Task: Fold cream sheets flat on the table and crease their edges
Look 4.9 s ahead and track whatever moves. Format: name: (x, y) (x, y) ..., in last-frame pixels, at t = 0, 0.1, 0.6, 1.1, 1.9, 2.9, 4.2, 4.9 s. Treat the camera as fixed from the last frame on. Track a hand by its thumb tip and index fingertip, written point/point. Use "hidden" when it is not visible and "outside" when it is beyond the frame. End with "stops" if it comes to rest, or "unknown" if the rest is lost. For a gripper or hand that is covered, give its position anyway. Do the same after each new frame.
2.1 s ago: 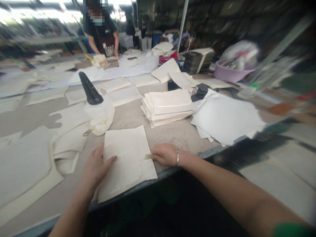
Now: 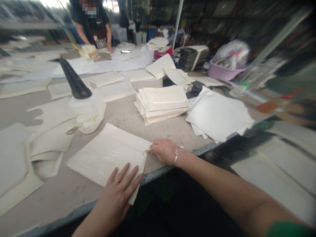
flat cream creasing stick: (148, 151) (147, 152) (149, 155) (148, 154) (149, 153) (147, 155) (150, 141) (152, 144)
left hand: (120, 199)/(143, 176) (121, 198)/(143, 177) (120, 199)/(143, 177) (121, 198)/(143, 176) (120, 197)/(143, 176) (120, 197)/(143, 176) (146, 178)/(151, 163) (148, 178)/(153, 165)
right hand: (151, 152)/(154, 153) (151, 152)/(153, 153) (154, 156)/(152, 157) (154, 157)/(153, 158) (154, 153)/(154, 155) (154, 157)/(151, 156) (154, 144)/(153, 144) (157, 146)/(158, 147)

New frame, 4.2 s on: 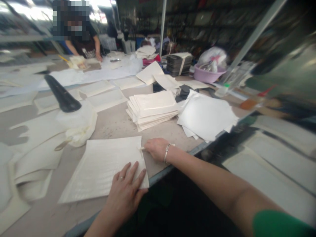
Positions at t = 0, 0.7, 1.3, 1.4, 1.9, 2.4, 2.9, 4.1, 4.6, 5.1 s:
flat cream creasing stick: (143, 149) (145, 151) (147, 160) (146, 152) (147, 158) (146, 155) (148, 162) (151, 176) (146, 143) (142, 145)
left hand: (141, 187)/(145, 171) (143, 187)/(148, 173) (143, 187)/(150, 173) (143, 187)/(150, 173) (143, 187)/(150, 174) (144, 187)/(149, 174) (142, 190)/(150, 178) (142, 192)/(150, 186) (144, 178)/(148, 169) (148, 180)/(150, 169)
right hand: (148, 151)/(147, 151) (151, 153)/(151, 154) (152, 161)/(153, 161) (151, 155)/(151, 155) (152, 160)/(152, 160) (151, 158)/(150, 158) (154, 164)/(153, 164) (160, 180)/(158, 180) (149, 145)/(150, 146) (146, 147)/(147, 148)

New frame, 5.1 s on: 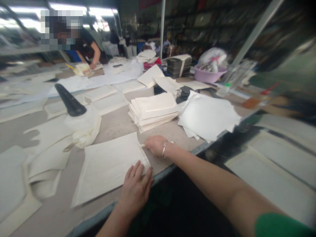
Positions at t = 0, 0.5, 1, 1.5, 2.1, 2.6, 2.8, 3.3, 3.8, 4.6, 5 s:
flat cream creasing stick: (144, 146) (150, 157) (154, 166) (155, 160) (145, 147) (153, 164) (154, 169) (150, 147) (145, 147) (155, 169) (144, 144)
left hand: (150, 179)/(152, 169) (150, 179)/(153, 169) (147, 181)/(152, 172) (147, 182)/(152, 172) (143, 184)/(152, 174) stops
right hand: (148, 148)/(149, 149) (155, 158)/(156, 159) (159, 165)/(160, 167) (159, 162)/(160, 163) (150, 149)/(150, 150) (161, 166)/(159, 167) (163, 170)/(160, 171) (153, 150)/(156, 152) (149, 148)/(149, 150) (161, 169)/(162, 171) (148, 145)/(149, 147)

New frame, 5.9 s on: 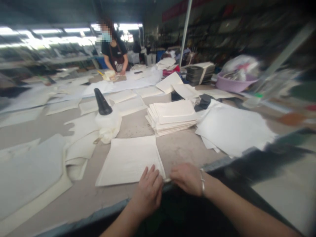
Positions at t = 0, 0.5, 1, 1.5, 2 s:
cream folded sheet: (131, 160) (132, 162) (125, 171) (125, 194) (133, 171)
flat cream creasing stick: (168, 180) (185, 138) stops
left hand: (159, 186)/(164, 178) (134, 185)/(134, 184) (117, 183)/(115, 178) (114, 166)/(118, 163) (130, 182)/(130, 167)
right hand: (173, 179)/(174, 183) (169, 150)/(165, 142) (152, 186)/(145, 168) (163, 161)/(156, 152) (127, 185)/(127, 162)

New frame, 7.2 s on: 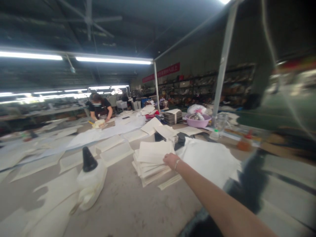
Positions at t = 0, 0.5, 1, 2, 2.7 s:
cream folded sheet: (155, 152) (154, 153) (151, 160) outside outside
right hand: (166, 163)/(166, 164) (171, 159)/(168, 160) (168, 167)/(160, 164) (162, 233)/(158, 222) (159, 231)/(152, 227)

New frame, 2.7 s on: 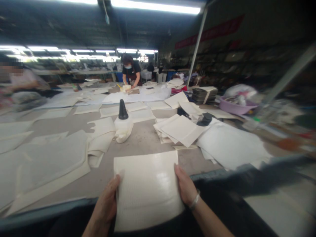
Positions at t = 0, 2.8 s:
cream folded sheet: (147, 189) (177, 123)
right hand: (175, 164)/(168, 162) (187, 129)/(188, 128)

